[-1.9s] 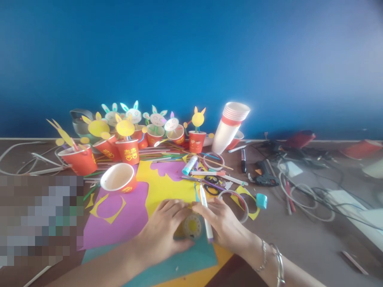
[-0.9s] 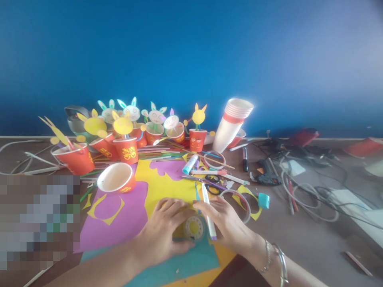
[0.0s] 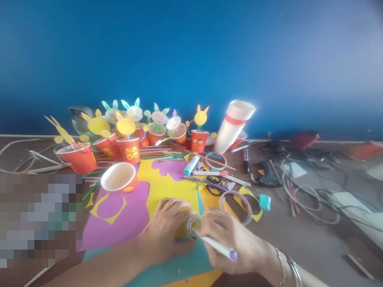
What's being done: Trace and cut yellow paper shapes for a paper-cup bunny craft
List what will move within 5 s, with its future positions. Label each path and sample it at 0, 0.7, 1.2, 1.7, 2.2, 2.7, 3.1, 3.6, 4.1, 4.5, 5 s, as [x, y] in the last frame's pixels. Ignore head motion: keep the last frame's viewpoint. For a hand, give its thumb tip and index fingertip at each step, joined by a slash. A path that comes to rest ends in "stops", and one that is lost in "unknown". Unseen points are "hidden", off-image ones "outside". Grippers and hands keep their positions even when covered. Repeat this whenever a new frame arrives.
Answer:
small clear tape roll: [195, 227] [194, 226] [190, 223] [194, 228] [194, 228] [194, 229] [195, 228] [184, 208] [182, 206] [180, 193] [174, 181]
white marker with purple end: [217, 245] [211, 263] [197, 258] [201, 211] [213, 243] [198, 226] [207, 212] [210, 208] [209, 204] [210, 204] [213, 192]
left hand: [191, 243]/[197, 218] [190, 242]/[198, 218] [189, 240]/[196, 218] [191, 243]/[197, 219] [190, 243]/[196, 220] [189, 240]/[196, 219] [192, 244]/[198, 217] [184, 219]/[184, 197] [180, 217]/[183, 199] [180, 201]/[179, 189] [175, 186]/[172, 178]
right hand: [211, 237]/[207, 244] [200, 242]/[204, 251] [195, 245]/[194, 243] [202, 219]/[205, 223] [206, 234]/[206, 243] [198, 227]/[197, 228] [204, 212]/[207, 218] [199, 201]/[193, 196] [202, 199]/[193, 196] [202, 199]/[194, 194] [203, 183]/[199, 195]

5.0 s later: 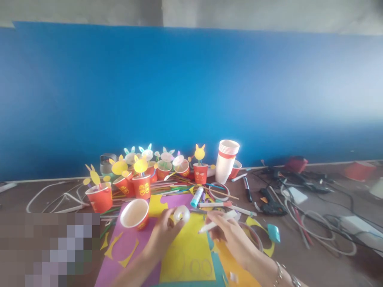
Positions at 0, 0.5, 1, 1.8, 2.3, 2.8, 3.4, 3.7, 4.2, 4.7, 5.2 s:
white marker with purple end: [217, 222] [208, 237] [208, 240] [208, 239] [207, 241] [207, 241] [207, 242] [206, 241] [206, 240] [205, 238] [206, 235]
right hand: [207, 214]/[205, 227] [197, 232]/[205, 239] [199, 234]/[208, 239] [199, 238]/[204, 241] [199, 240]/[205, 242] [200, 241]/[205, 242] [200, 242]/[206, 243] [200, 241]/[205, 242] [197, 238]/[204, 241] [196, 235]/[202, 239] [197, 231]/[203, 237]

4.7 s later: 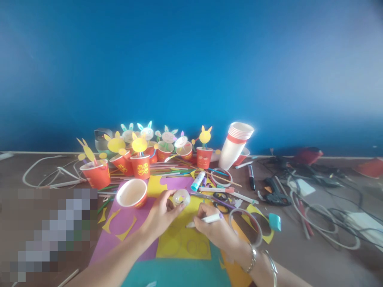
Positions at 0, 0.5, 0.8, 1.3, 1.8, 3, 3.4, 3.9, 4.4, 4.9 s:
white marker with purple end: [205, 221] [205, 218] [205, 218] [206, 218] [206, 219] [208, 221] [208, 223] [212, 219] stops
right hand: [195, 218]/[202, 222] [196, 214]/[202, 220] [196, 214]/[203, 220] [197, 213]/[203, 220] [197, 215]/[204, 221] [203, 220]/[206, 222] [202, 222]/[206, 223] [200, 213]/[207, 221] [203, 216]/[211, 220] [203, 219]/[209, 222]

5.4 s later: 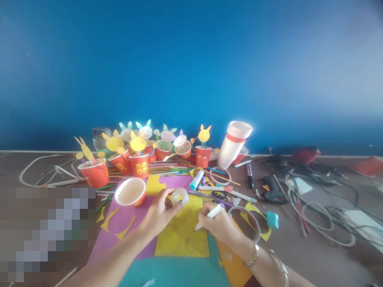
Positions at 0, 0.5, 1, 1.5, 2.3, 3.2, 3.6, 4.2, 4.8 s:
right hand: [201, 217]/[207, 219] [201, 211]/[207, 216] [202, 207]/[208, 212] [204, 209]/[209, 212] [206, 213]/[211, 215] [203, 217]/[210, 219] [195, 221]/[203, 223] [196, 220]/[203, 224] [194, 218]/[202, 223]

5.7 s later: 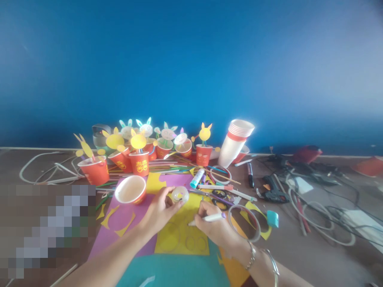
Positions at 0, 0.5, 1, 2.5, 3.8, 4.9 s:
white marker with purple end: [206, 219] [207, 221] [206, 218] [206, 219] [218, 223] [215, 224]
left hand: [182, 201]/[177, 191] [182, 201]/[177, 191] [182, 202]/[177, 191] [182, 201]/[177, 191] [180, 207]/[178, 185] [179, 215]/[183, 190]
right hand: [198, 217]/[204, 221] [199, 219]/[206, 221] [196, 214]/[203, 219] [197, 217]/[205, 220] [204, 218]/[212, 225] [201, 220]/[210, 226]

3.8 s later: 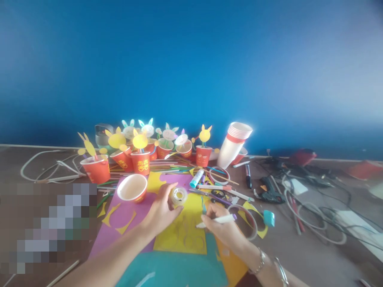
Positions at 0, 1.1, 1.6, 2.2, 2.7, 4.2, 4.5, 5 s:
left hand: [180, 206]/[178, 185] [179, 213]/[183, 189] stops

